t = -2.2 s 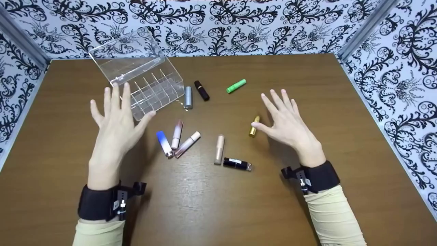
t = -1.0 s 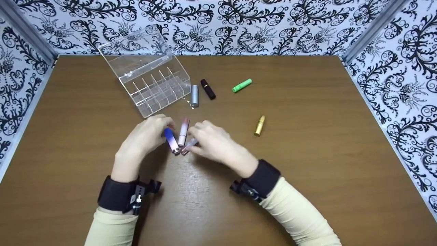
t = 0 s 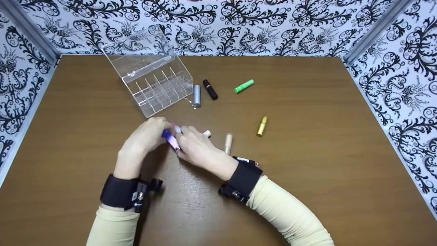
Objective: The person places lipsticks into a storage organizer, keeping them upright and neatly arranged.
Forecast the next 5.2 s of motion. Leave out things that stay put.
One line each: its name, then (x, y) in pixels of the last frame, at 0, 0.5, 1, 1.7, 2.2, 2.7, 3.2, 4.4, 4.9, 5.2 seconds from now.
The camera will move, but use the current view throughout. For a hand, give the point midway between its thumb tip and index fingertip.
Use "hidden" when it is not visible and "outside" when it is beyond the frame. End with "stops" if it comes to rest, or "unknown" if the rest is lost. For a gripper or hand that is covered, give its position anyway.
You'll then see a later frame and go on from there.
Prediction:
blue and pink gradient lipstick: (171, 140) (167, 124) (160, 103) (141, 90) (140, 93) (143, 98) (144, 101) (151, 110) stops
left hand: (171, 139) (168, 125) (165, 103) (141, 89) (138, 89) (141, 93) (142, 96) (148, 104) stops
right hand: (179, 145) (179, 128) (167, 98) (149, 89) (150, 94) (153, 99) (154, 103) (159, 109) stops

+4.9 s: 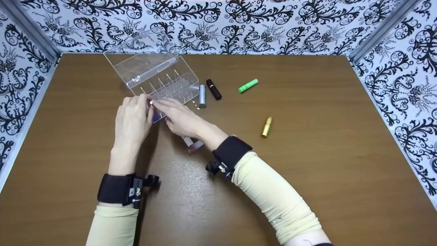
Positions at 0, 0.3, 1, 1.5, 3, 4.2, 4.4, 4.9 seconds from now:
pink gradient lipstick with pale cap: (197, 144) (197, 144) (197, 144) (197, 144) (209, 141) (198, 115) (193, 111) (170, 98)
left hand: (151, 104) (150, 103) (173, 105) (195, 120) (206, 144) (199, 116) (195, 111) (171, 98)
right hand: (161, 112) (161, 113) (195, 122) (213, 123) (217, 140) (207, 110) (202, 107) (180, 102)

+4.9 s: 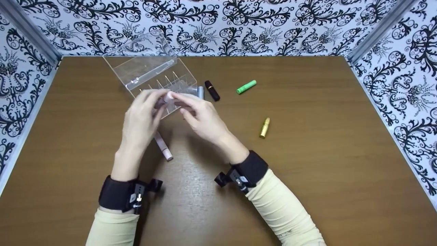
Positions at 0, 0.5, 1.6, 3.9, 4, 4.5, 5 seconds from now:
pink gradient lipstick with pale cap: (167, 99) (146, 91) (143, 96) stops
pink gradient lipstick with pale cap: (163, 147) (163, 147) (163, 147) (57, 190) (61, 187) (94, 168) (152, 130)
left hand: (168, 99) (146, 91) (142, 95) (66, 174) (66, 177) (99, 153) (151, 120)
right hand: (177, 103) (158, 100) (153, 106) (174, 104) (175, 104) (180, 111) (180, 120)

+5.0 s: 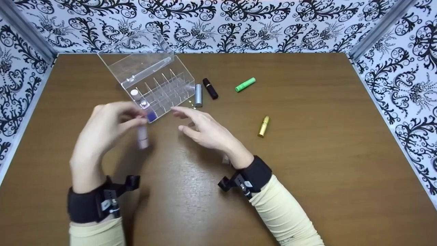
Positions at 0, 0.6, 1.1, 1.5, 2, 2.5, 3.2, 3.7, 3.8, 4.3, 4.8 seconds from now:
pink gradient lipstick with pale cap: (142, 133) (177, 106) (185, 101) (189, 97) (189, 98) (179, 94) (159, 90) (151, 88) (149, 87) (145, 89) (146, 92)
left hand: (147, 120) (168, 96) (179, 103) (187, 101) (191, 99) (183, 92) (164, 88) (154, 85) (152, 84) (149, 87) (149, 88)
right hand: (176, 120) (185, 117) (196, 101) (199, 97) (199, 95) (193, 95) (170, 98) (160, 94) (158, 94) (158, 98) (158, 102)

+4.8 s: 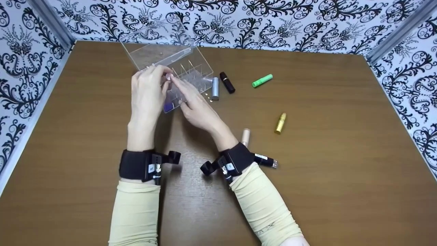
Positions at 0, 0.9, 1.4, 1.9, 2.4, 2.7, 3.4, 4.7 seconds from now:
beige lipstick tube: (246, 139) (246, 139) (246, 139) (246, 139) (246, 139) (246, 139) (245, 143) (241, 112)
left hand: (171, 76) (170, 81) (169, 79) (189, 81) (230, 110) (241, 131) (243, 144) (238, 114)
right hand: (178, 90) (176, 96) (181, 90) (208, 78) (238, 103) (247, 121) (248, 135) (248, 109)

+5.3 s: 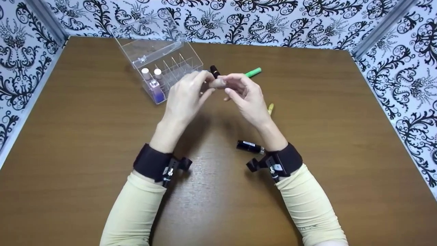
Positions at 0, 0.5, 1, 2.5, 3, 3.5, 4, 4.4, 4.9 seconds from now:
beige lipstick tube: (216, 83) (191, 69) (168, 67) (164, 75) stops
left hand: (214, 85) (193, 70) (172, 64) (164, 74) (163, 76) (169, 72) (204, 84) (229, 120) (237, 138)
right hand: (225, 85) (198, 79) (179, 81) (174, 87) (174, 86) (188, 71) (219, 82) (240, 124) (249, 148)

